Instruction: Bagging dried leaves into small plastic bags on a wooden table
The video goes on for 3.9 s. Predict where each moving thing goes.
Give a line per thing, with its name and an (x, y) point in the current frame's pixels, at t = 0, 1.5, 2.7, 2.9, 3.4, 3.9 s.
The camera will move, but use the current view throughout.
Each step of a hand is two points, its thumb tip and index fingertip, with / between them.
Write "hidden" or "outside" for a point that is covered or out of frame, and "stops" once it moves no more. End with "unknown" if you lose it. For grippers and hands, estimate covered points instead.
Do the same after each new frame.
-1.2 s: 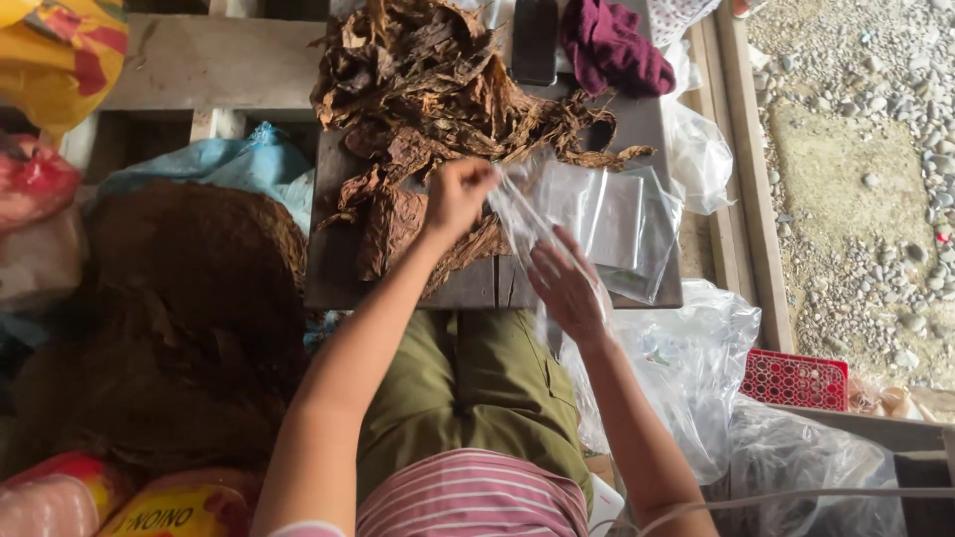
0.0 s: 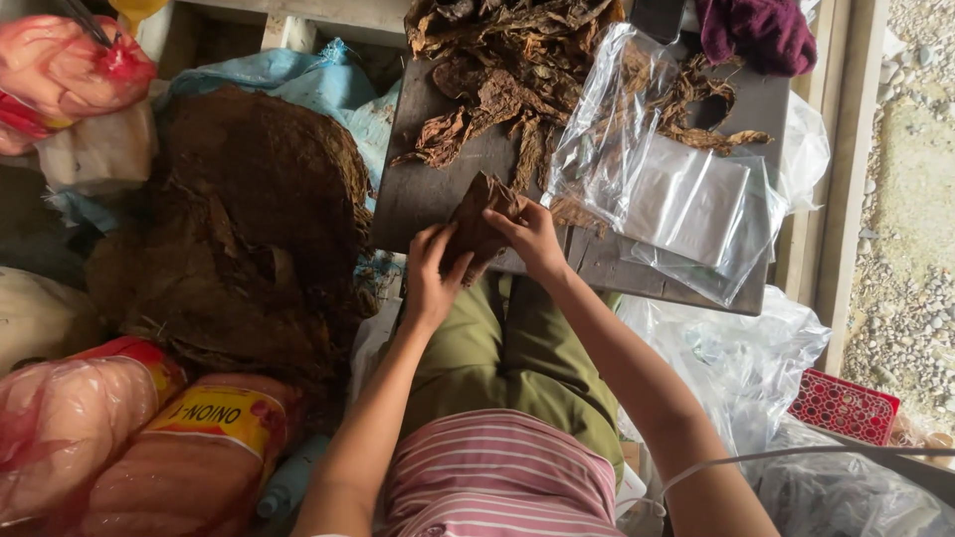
small clear plastic bag: (609, 122) (591, 155) (656, 180) (596, 194) (608, 285) (590, 269)
folded bundle of dried brown leaves: (480, 224) (541, 241) (719, 194) (651, 226) (621, 326) (619, 322)
left hand: (470, 253)/(451, 221) (554, 237)/(551, 222) (522, 244)/(516, 224) (614, 271)/(587, 213) (642, 313)/(620, 330) (601, 251)/(621, 238)
right hand: (488, 216)/(498, 212) (585, 260)/(544, 228) (801, 200)/(765, 180) (737, 200)/(688, 200) (613, 288)/(627, 247) (598, 244)/(649, 180)

